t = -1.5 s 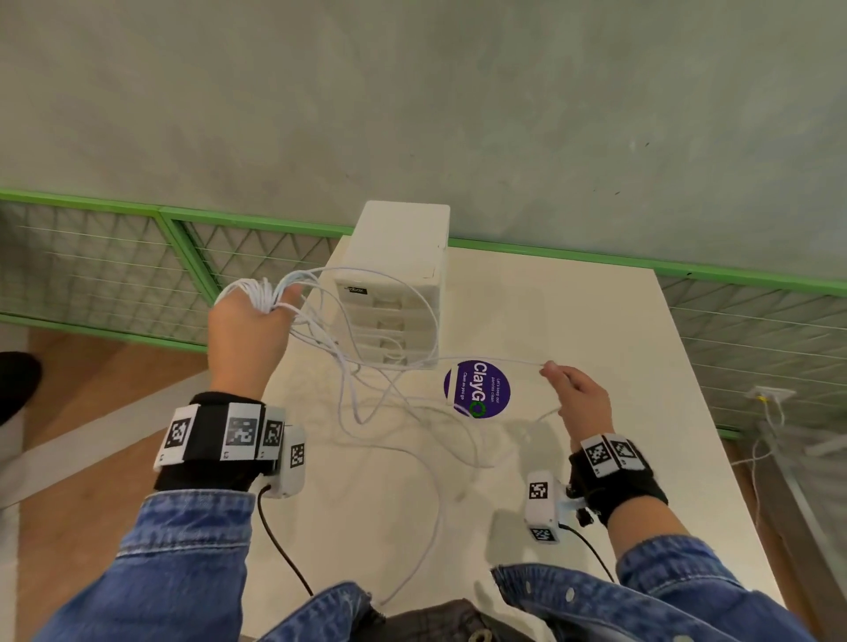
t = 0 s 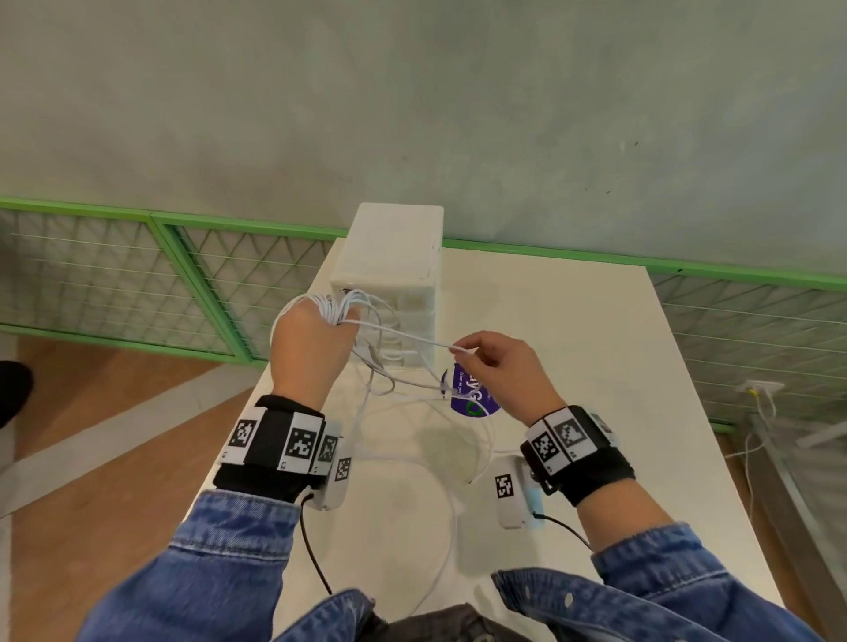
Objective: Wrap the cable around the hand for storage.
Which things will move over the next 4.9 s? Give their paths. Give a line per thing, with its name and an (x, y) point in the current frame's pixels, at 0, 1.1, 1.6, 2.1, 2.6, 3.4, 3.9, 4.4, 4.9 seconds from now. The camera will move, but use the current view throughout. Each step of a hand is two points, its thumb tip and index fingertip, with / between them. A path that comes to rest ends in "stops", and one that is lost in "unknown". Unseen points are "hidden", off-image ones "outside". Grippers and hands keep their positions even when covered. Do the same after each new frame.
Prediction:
white charging cable bundle: (368, 338) (390, 362) (384, 351) (398, 359) (374, 363) (356, 356) (374, 380) (365, 376) (357, 375)
left hand: (353, 300)/(323, 330) (346, 307)/(337, 346) (284, 294)/(292, 337) (357, 285)/(336, 322) (357, 319)/(332, 334) (321, 317)/(277, 342) (353, 354)/(316, 379) (338, 348)/(308, 374) (332, 343)/(326, 349)
right hand: (460, 352)/(455, 354) (541, 369)/(535, 383) (626, 393)/(606, 403) (510, 387)/(505, 393) (393, 477)/(396, 454) (542, 324)/(528, 322) (520, 418)/(531, 438) (434, 349)/(416, 353) (383, 402)/(380, 402)

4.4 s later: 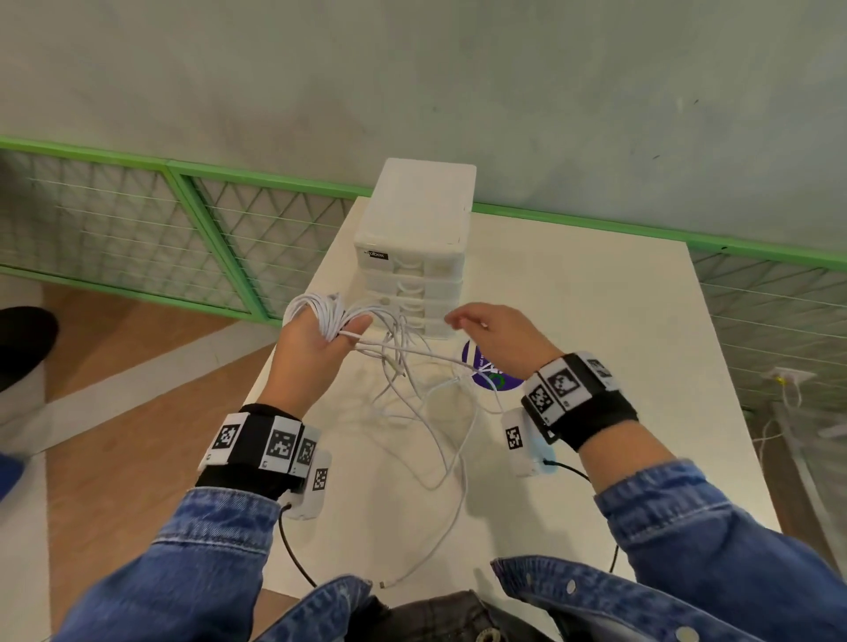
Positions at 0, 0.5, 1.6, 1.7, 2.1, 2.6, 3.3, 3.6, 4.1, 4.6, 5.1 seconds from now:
white charging cable bundle: (390, 344) (382, 342) (410, 323) (412, 323) (418, 324) (425, 322) (426, 321) (427, 323) (425, 328) (405, 324) (377, 338)
left hand: (364, 314)/(331, 338) (359, 309)/(352, 314) (381, 280)/(372, 314) (384, 283)/(371, 318) (390, 282)/(390, 321) (392, 280)/(397, 304) (385, 261)/(389, 296) (368, 263)/(369, 296) (350, 279)/(345, 308) (336, 266)/(328, 303) (312, 272)/(308, 302)
right hand: (463, 319)/(444, 323) (406, 370)/(402, 370) (434, 339)/(422, 351) (438, 339)/(420, 355) (430, 369)/(441, 359) (466, 322)/(494, 317) (447, 349)/(472, 374) (482, 366)/(507, 380) (506, 312)/(514, 338) (499, 413)/(540, 355) (571, 393)/(565, 397)

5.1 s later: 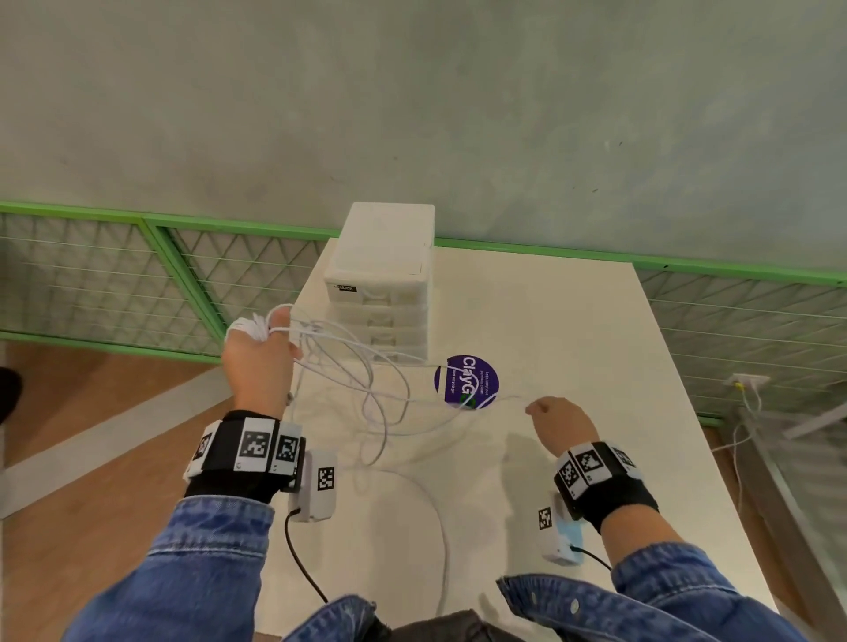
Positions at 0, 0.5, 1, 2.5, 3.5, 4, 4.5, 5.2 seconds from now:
white charging cable bundle: (347, 364) (393, 356) (396, 350) (423, 370) (427, 381) (415, 390) (426, 379) (423, 377)
left hand: (282, 306)/(280, 333) (379, 309)/(381, 339) (405, 371)/(400, 347) (425, 341)/(419, 354) (427, 361)/(416, 367) (401, 381)/(386, 387) (421, 366)/(409, 374) (423, 362)/(407, 375)
right hand: (533, 405)/(530, 410) (415, 368)/(415, 369) (407, 358)/(421, 284) (438, 350)/(428, 345) (488, 324)/(458, 294) (589, 324)/(564, 307) (462, 348)/(453, 347) (446, 355)/(428, 357)

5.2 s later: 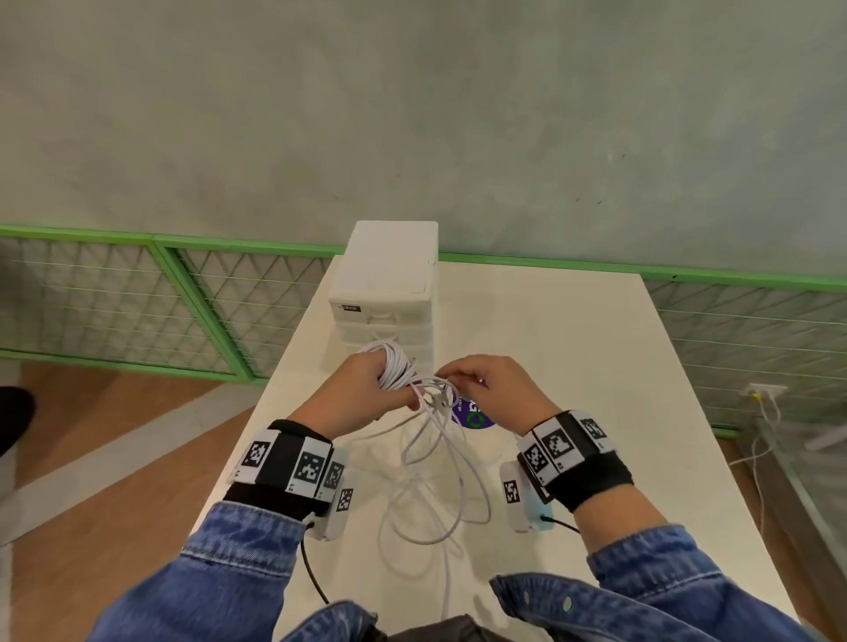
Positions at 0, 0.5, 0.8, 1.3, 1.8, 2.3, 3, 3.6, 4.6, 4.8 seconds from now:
white charging cable bundle: (429, 400) (431, 401) (425, 406) (445, 413) (479, 430) (466, 410) (468, 364) (459, 364) (471, 359) (471, 361)
left hand: (428, 385)/(413, 399) (432, 390)/(409, 396) (421, 387)/(383, 392) (449, 391)/(408, 386) (474, 389)/(431, 394) (468, 385)/(426, 376) (456, 341)/(427, 355) (430, 326)/(397, 345) (469, 329)/(448, 342) (479, 339)/(454, 336)
right hand: (452, 376)/(434, 378) (469, 352)/(465, 355) (524, 348)/(522, 348) (454, 399)/(451, 406) (484, 408)/(486, 418) (493, 406)/(480, 385) (491, 341)/(491, 328) (536, 346)/(528, 361) (502, 360)/(502, 375) (506, 361)/(499, 369)

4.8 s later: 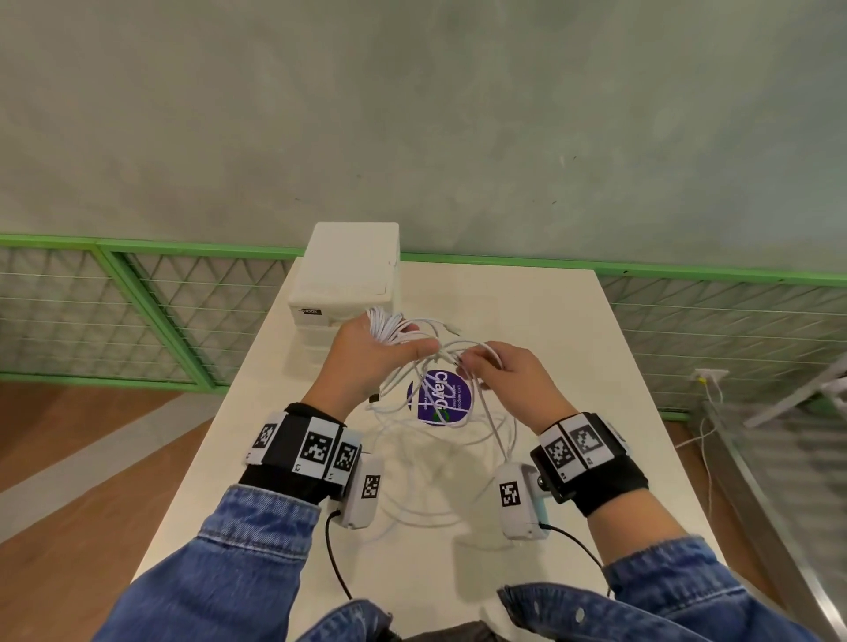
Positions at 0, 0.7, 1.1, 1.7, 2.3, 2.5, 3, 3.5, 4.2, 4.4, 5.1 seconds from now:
white charging cable bundle: (430, 360) (447, 365) (410, 347) (401, 333) (382, 338) (378, 349) (363, 372) (364, 370) (390, 388) (388, 395) (384, 405)
left hand: (436, 339)/(413, 336) (458, 362)/(433, 361) (401, 309)/(371, 330) (369, 275)/(329, 301) (334, 285)/(300, 315) (319, 284)/(286, 311) (289, 301)/(260, 329) (292, 304)/(263, 334) (332, 322)/(299, 350) (329, 324)/(297, 351) (336, 346)/(299, 370)
right hand: (464, 358)/(458, 367) (466, 354)/(452, 361) (513, 389)/(509, 385) (579, 377)/(571, 389) (569, 387)/(567, 394) (558, 403)/(562, 418) (520, 433)/(528, 474) (517, 463)/(514, 462) (536, 488)/(539, 473) (537, 458)/(519, 456) (519, 438)/(505, 441)

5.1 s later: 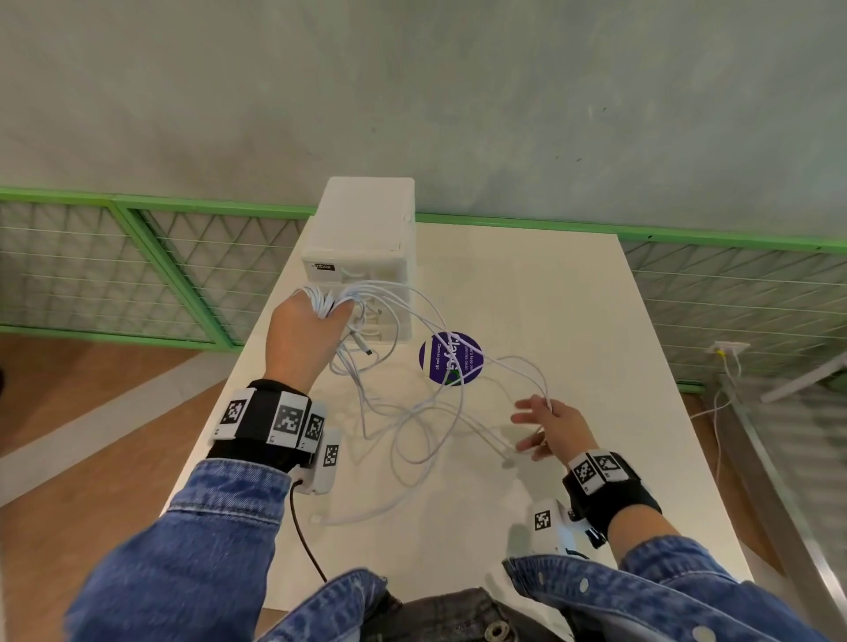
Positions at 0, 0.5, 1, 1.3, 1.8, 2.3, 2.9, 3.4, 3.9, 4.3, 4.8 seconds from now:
white charging cable bundle: (397, 360) (398, 366) (411, 364) (422, 338) (414, 329) (421, 332) (435, 333) (443, 335) (448, 331) (451, 315) (449, 331)
left hand: (350, 299)/(313, 321) (357, 320)/(327, 342) (387, 307)/(356, 330) (410, 288)/(384, 313) (382, 276)/(379, 302) (411, 280)/(415, 305) (414, 317)/(400, 325) (430, 318)/(414, 333) (436, 309)/(416, 333) (438, 304)/(441, 312) (434, 314)/(424, 330)
right hand: (531, 398)/(516, 401) (579, 374)/(579, 371) (550, 404)/(596, 374) (497, 356)/(496, 379) (480, 352)/(474, 355) (462, 357)/(456, 355) (503, 335)/(489, 334) (469, 374)/(458, 373) (461, 365)/(451, 355) (462, 331)/(451, 322) (515, 292)/(500, 288)

